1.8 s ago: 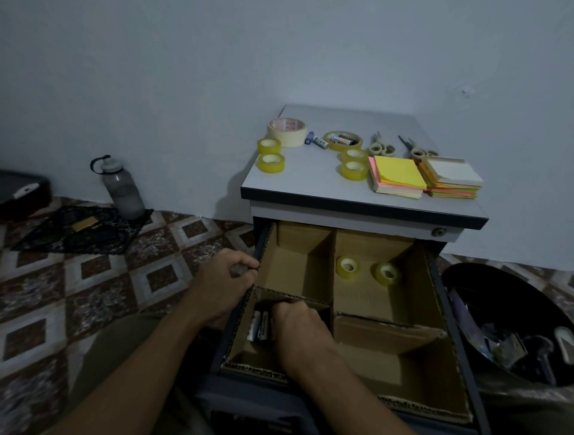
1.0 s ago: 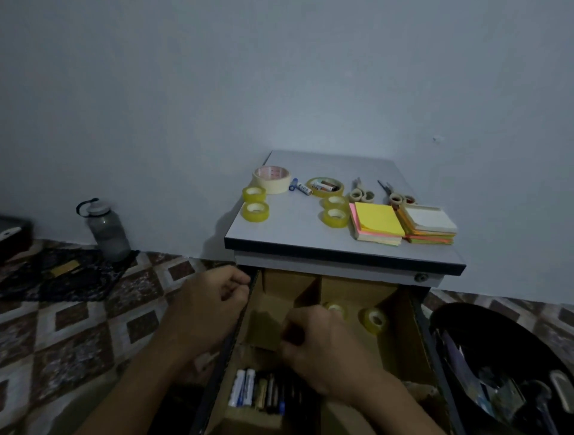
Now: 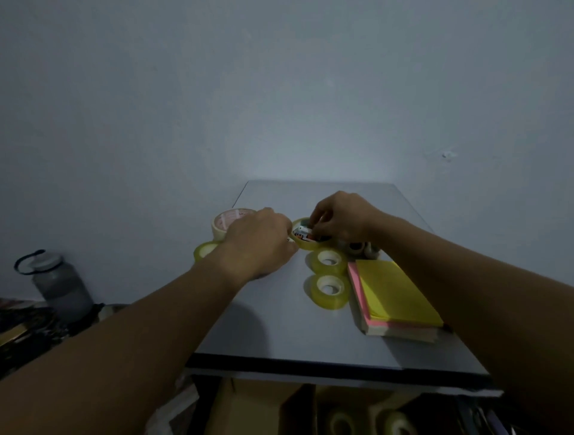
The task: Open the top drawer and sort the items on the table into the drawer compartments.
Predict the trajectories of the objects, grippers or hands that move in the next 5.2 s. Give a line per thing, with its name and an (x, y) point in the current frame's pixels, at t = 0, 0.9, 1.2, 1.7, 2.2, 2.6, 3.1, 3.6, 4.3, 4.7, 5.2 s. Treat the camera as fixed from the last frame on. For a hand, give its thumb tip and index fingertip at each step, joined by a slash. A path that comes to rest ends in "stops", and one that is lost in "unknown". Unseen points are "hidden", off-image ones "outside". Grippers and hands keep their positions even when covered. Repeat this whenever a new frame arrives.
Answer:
blue and white batteries: hidden hidden (284, 246) (287, 248) (290, 247) (297, 246) (299, 247) (307, 245) (290, 255) (283, 256) (302, 250)
bunch of white and dark batteries: (304, 232) (305, 232) (304, 232) (305, 230) (305, 231) (308, 230) (315, 220) (324, 219) stops
left hand: (297, 235)/(287, 234) (286, 246)/(279, 240) (281, 245)/(276, 239) (286, 247)/(277, 240) (286, 254)/(278, 246) (289, 258)/(284, 250) (296, 254)/(304, 231) (306, 258)/(315, 232) (301, 259)/(311, 237) (292, 264)/(306, 240) (297, 259)/(305, 240)
right hand: (311, 229)/(311, 223) (307, 225)/(312, 222) (301, 228)/(309, 224) (310, 231)/(307, 221) (310, 233)/(314, 225) (311, 233)/(319, 224) (323, 226)/(327, 217) (331, 225)/(336, 216) stops

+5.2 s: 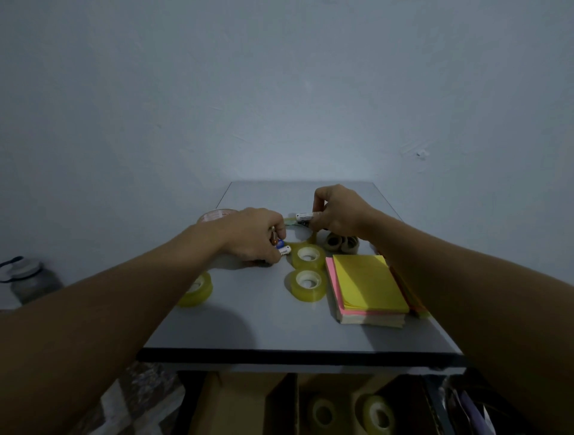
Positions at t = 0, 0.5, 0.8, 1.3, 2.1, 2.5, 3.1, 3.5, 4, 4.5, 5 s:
blue and white batteries: (283, 248) (277, 253) (272, 248) (208, 335) outside outside outside stops
bunch of white and dark batteries: (304, 218) (311, 217) (315, 214) (316, 243) outside outside outside outside outside outside outside
left hand: (278, 256)/(286, 238) (279, 254)/(280, 247) (282, 249)/(277, 242) (225, 310)/(226, 287) outside outside outside outside outside outside outside
right hand: (311, 226)/(317, 216) (315, 225)/(323, 215) (320, 225)/(329, 214) (312, 261)/(338, 253) outside outside outside outside outside outside outside

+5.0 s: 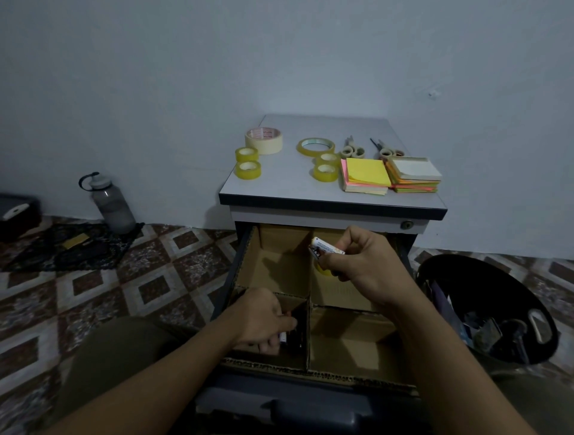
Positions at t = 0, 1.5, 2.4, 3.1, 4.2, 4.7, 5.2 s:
bunch of white and dark batteries: (326, 248) (241, 310) (240, 329) stops
left hand: (296, 319)/(279, 332) (235, 269)/(249, 245) stops
right hand: (323, 259)/(335, 257) (237, 315)/(246, 316) (256, 331)/(253, 328) (253, 341)/(245, 344) (249, 346)/(238, 351) (259, 328)/(246, 335) (248, 337)/(245, 340)

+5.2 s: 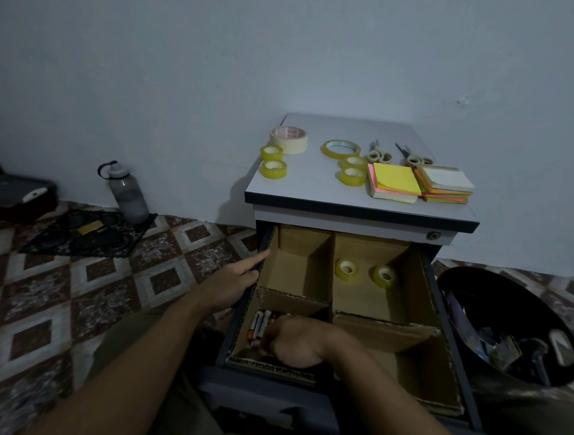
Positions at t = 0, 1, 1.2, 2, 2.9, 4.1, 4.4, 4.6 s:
small yellow tape roll: (274, 169) (274, 169) (274, 169) (274, 169) (274, 169) (275, 166) (278, 158) (271, 142)
small yellow tape roll: (352, 176) (352, 176) (352, 176) (352, 176) (352, 176) (351, 169) (351, 163) (357, 150)
left hand: (258, 267)/(271, 247) (258, 267)/(271, 248) (258, 267)/(270, 248) (258, 268)/(271, 248) (259, 270)/(272, 250) (291, 176)/(278, 156) (291, 168)/(280, 147) (280, 151)/(270, 129)
right hand: (268, 338)/(263, 341) (275, 336)/(269, 339) (271, 338)/(272, 335) (261, 338)/(274, 347) (276, 323)/(278, 327) (341, 173)/(347, 161) (341, 167)/(347, 152) (349, 152)/(359, 138)

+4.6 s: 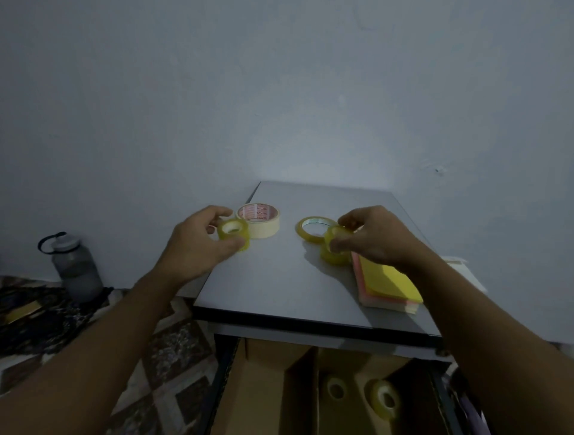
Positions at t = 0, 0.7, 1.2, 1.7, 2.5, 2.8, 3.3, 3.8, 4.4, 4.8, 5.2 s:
small yellow tape roll: (233, 231) (240, 236) (252, 257) (251, 265) (350, 401) (354, 392) (355, 385) (388, 396) (388, 388) (393, 393) (393, 393)
small yellow tape roll: (239, 244) (242, 247) (253, 269) (253, 280) (354, 421) (355, 410) (353, 400) (388, 410) (387, 400) (388, 405) (388, 405)
small yellow tape roll: (337, 239) (326, 250) (318, 260) (333, 267) (420, 412) (407, 408) (417, 398) (445, 395) (446, 397) (443, 397) (393, 387)
small yellow tape roll: (335, 256) (322, 262) (313, 274) (326, 282) (409, 429) (397, 421) (407, 411) (433, 407) (434, 409) (431, 409) (383, 400)
left hand: (244, 241)/(232, 214) (254, 250)/(242, 228) (262, 279)/(255, 241) (262, 291)/(253, 248) (366, 433)/(356, 373) (366, 424)/(361, 369) (366, 411)/(361, 366) (395, 421)/(391, 386) (384, 411)/(390, 366) (392, 415)/(390, 365) (310, 387)/(304, 360)
right hand: (328, 243)/(338, 222) (317, 264)/(320, 235) (304, 282)/(303, 244) (322, 288)/(318, 247) outside/(405, 374) (395, 421)/(393, 369) (407, 409)/(404, 360) (433, 406)/(431, 352) (436, 413)/(433, 362) (432, 413)/(430, 360) (386, 404)/(382, 350)

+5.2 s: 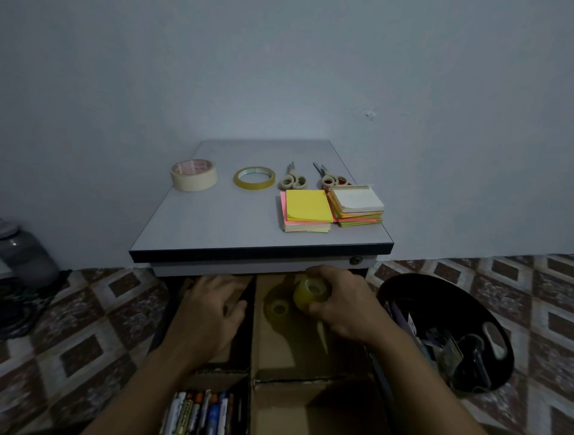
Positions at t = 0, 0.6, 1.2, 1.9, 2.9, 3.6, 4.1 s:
small yellow tape roll: (313, 291) (277, 303) stops
small yellow tape roll: (306, 301) (276, 314) (275, 312) stops
wide cream masking tape roll: (194, 175) (194, 175) (194, 175) (194, 175) (190, 179) (203, 226) (303, 331)
large thin yellow tape ring: (255, 178) (255, 178) (255, 178) (255, 178) (243, 178) (289, 202) (350, 240)
left hand: (246, 301)/(245, 286) (207, 317)/(214, 298) (212, 319)/(216, 309) (169, 260)/(177, 246) (183, 189)/(184, 186) (196, 244)/(198, 234) (304, 348)/(313, 339)
right hand: (307, 303)/(305, 265) (276, 310)/(272, 287) (276, 309)/(280, 278) (267, 253)/(266, 243) (252, 184)/(249, 185) (289, 218)/(284, 217) (357, 259)/(343, 252)

